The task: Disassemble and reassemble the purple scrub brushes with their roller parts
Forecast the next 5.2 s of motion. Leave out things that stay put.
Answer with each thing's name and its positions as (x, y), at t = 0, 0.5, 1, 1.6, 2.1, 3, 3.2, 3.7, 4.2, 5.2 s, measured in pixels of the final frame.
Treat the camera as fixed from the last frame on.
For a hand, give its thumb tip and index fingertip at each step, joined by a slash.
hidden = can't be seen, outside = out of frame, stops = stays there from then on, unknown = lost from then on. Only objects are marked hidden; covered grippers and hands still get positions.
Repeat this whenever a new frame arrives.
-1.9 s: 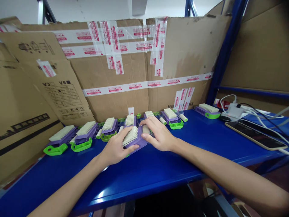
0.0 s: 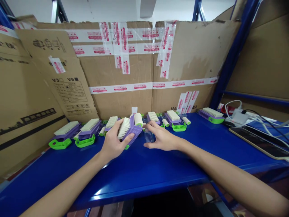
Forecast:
purple scrub brush with white bristles: (129, 132) (130, 133) (130, 132) (130, 132) (131, 132) (133, 133) (134, 135) (137, 135) (145, 141) (149, 145)
white roller with green end: (138, 120) (139, 121) (140, 121) (140, 122) (140, 123) (143, 125) (145, 127) (147, 128) (149, 123) (147, 128)
left hand: (132, 132)/(127, 120) (133, 132)/(127, 121) (133, 133)/(127, 121) (133, 133)/(127, 121) (133, 134)/(128, 121) (135, 136)/(131, 122) (136, 138)/(132, 124) (140, 140)/(135, 125) (140, 142)/(139, 126) (140, 142)/(138, 133)
right hand: (144, 146)/(140, 129) (144, 147)/(145, 136) (146, 147)/(145, 139) (151, 141)/(146, 137) (153, 137)/(148, 134) (151, 130)/(147, 129) (151, 125)/(149, 123) (141, 138)/(143, 121) (151, 128)/(147, 117) (148, 132)/(144, 125)

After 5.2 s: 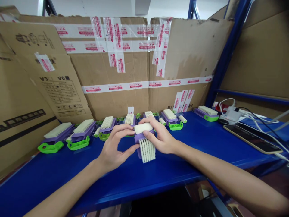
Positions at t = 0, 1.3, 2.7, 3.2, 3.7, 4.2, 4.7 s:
purple scrub brush with white bristles: (145, 146) (145, 147) (145, 149) (144, 149) (145, 152) stops
white roller with green end: (143, 128) (142, 130) (140, 133) stops
left hand: (137, 142)/(134, 133) (135, 141)/(133, 137) (134, 142)/(133, 142) (134, 141)/(134, 143) (134, 141)/(133, 143) (134, 142)/(130, 147) (134, 141)/(127, 149)
right hand: (144, 132)/(140, 125) (142, 136)/(138, 128) (135, 143)/(134, 133) (136, 141)/(132, 135) stops

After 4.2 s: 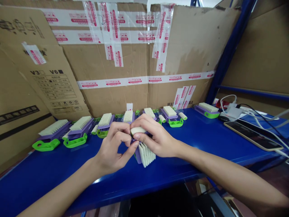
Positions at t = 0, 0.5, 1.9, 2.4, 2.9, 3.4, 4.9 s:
purple scrub brush with white bristles: (144, 151) (144, 151) (144, 150) (144, 151) (145, 152) (144, 150) (144, 145)
left hand: (133, 140)/(129, 145) (133, 139)/(126, 148) (133, 138)/(125, 145) (134, 139)/(123, 145) (134, 139)/(121, 149) (133, 139)/(125, 147) (133, 141)/(132, 129)
right hand: (135, 137)/(131, 135) (135, 137)/(131, 134) (133, 138)/(132, 132) (133, 138)/(132, 132) (134, 138)/(132, 132) (135, 138)/(134, 128) (139, 134)/(137, 127)

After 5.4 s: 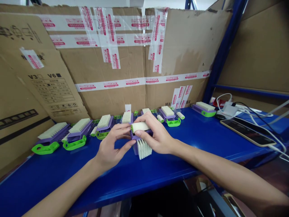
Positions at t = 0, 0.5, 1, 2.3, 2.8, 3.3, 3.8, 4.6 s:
white roller with green end: (140, 127) (141, 126) (144, 119) (137, 122) (140, 121) (138, 122) (139, 122) (147, 115)
left hand: (132, 141)/(130, 129) (132, 140)/(131, 129) (132, 141)/(133, 128) (137, 143)/(131, 136) (134, 138)/(133, 130) (130, 134)/(132, 125) (129, 134)/(130, 125) (128, 133)/(130, 125)
right hand: (136, 133)/(135, 126) (137, 130)/(136, 125) (143, 124)/(140, 117) (139, 123)/(137, 120) (140, 123)/(137, 118) (138, 128)/(134, 120) (140, 128)/(140, 118) (144, 122)/(147, 109)

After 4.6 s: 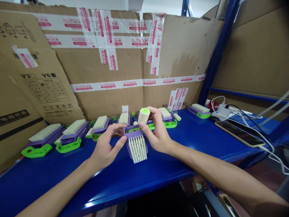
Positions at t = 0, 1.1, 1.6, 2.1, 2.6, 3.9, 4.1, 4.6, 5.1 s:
purple scrub brush with white bristles: (136, 144) (133, 143) (133, 142) (132, 142) (130, 142) (124, 141) stops
white roller with green end: (144, 116) (144, 115) (145, 116) (145, 119) (140, 122) (142, 125) (142, 123) (144, 122) (142, 120)
left hand: (125, 135)/(126, 127) (121, 134)/(123, 125) (121, 134)/(124, 126) (122, 135)/(124, 126) (120, 132)/(122, 124) (114, 126)/(119, 123) (114, 126)/(119, 123) (114, 127)/(120, 123) (128, 141)/(120, 121)
right hand: (141, 124)/(144, 111) (142, 118)/(144, 107) (141, 117)/(146, 110) (139, 119)/(147, 115) (137, 123)/(135, 121) (136, 126)/(135, 127) (136, 125)/(136, 126) (140, 121)/(139, 123) (141, 123)/(136, 116)

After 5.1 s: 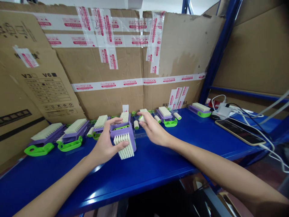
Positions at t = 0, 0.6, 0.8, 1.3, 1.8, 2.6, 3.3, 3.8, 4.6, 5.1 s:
white roller with green end: (142, 119) (150, 111) (152, 111) (152, 116) (154, 122) (156, 130) (157, 133) (157, 134) (159, 137) (159, 137)
right hand: (141, 122)/(136, 115) (147, 113)/(146, 111) (148, 113)/(148, 111) (144, 118)/(149, 119) (148, 119)/(152, 124) (156, 137)/(155, 133) (158, 139)/(154, 134) (158, 139)/(154, 133) (156, 138)/(154, 133) (156, 138)/(154, 133)

